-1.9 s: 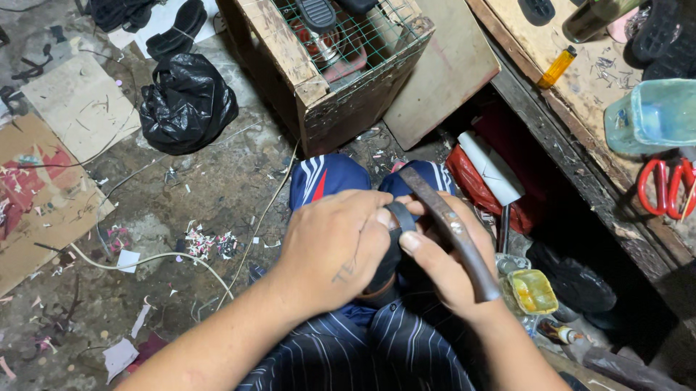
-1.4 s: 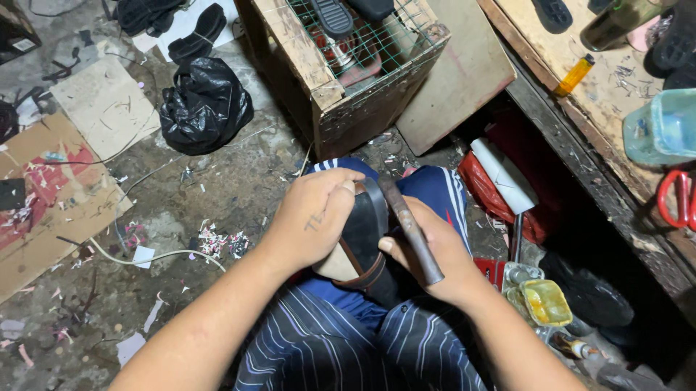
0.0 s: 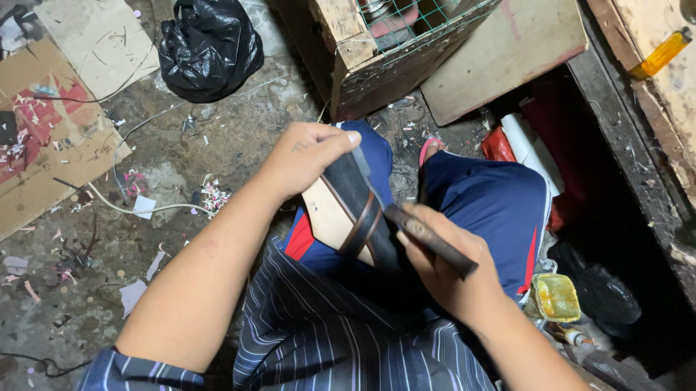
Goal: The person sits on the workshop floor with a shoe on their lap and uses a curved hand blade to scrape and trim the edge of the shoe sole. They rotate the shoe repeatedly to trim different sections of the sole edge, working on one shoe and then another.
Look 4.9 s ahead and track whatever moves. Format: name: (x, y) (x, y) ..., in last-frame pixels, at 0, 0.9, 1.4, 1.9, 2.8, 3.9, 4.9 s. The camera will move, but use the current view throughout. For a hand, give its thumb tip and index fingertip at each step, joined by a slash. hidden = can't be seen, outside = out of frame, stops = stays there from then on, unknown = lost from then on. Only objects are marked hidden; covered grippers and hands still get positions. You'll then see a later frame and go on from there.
black shoe with brown-trimmed strap on a wooden last: (361, 223) (374, 234) (411, 187) (423, 189) (425, 214) (343, 123) (402, 242)
curved metal hand tool: (428, 238) (497, 281) (522, 291) (505, 277) (500, 279) (442, 153) (509, 289)
left hand: (355, 140)/(357, 149) (380, 206)/(377, 158) (433, 228)/(437, 135) (448, 226)/(446, 144) (452, 227)/(462, 163) (363, 163)/(339, 52) (356, 207)/(410, 213)
right hand: (403, 239)/(404, 210) (440, 265)/(454, 230) (488, 269)/(525, 224) (461, 261)/(499, 216) (454, 255)/(500, 218) (401, 143)/(432, 98) (469, 305)/(469, 250)

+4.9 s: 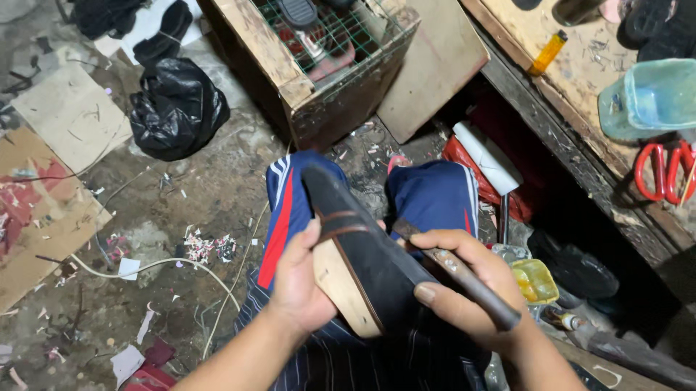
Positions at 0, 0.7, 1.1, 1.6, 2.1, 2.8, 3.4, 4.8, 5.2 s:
black shoe with brown-trimmed strap on a wooden last: (357, 248) (316, 210) (302, 200) (286, 194) (284, 197) (292, 194) (295, 191) (292, 222) (293, 221)
curved metal hand tool: (457, 272) (424, 233) (416, 230) (403, 273) (372, 237) (368, 236) (367, 231) (361, 250) (359, 250)
left hand: (310, 223)/(362, 221) (280, 214)/(314, 189) (266, 217)/(316, 187) (267, 222)/(290, 187) (267, 225)/(298, 195) (277, 220)/(302, 190) (279, 217)/(302, 189) (273, 138)/(273, 152) (274, 135)/(269, 142)
right hand: (424, 293)/(418, 244) (399, 240)/(387, 205) (393, 240)/(381, 201) (368, 270)/(368, 233) (338, 230)/(341, 199) (330, 222)/(336, 195) (335, 220)/(341, 192) (324, 238)/(323, 211) (324, 239)/(323, 213)

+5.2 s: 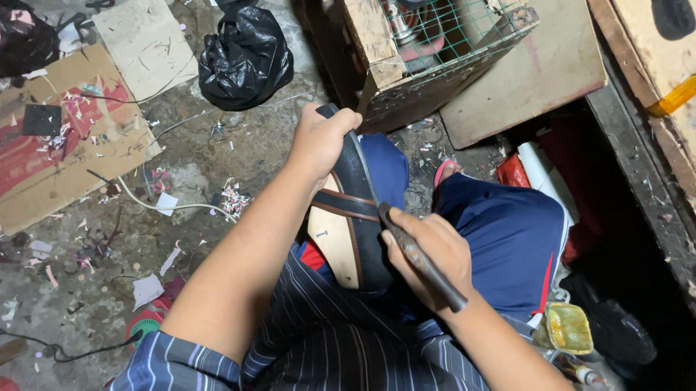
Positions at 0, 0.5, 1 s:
curved metal hand tool: (421, 257) (437, 253) (413, 209)
right hand: (385, 235)/(394, 209) (403, 241)/(417, 209) (383, 199)/(391, 174)

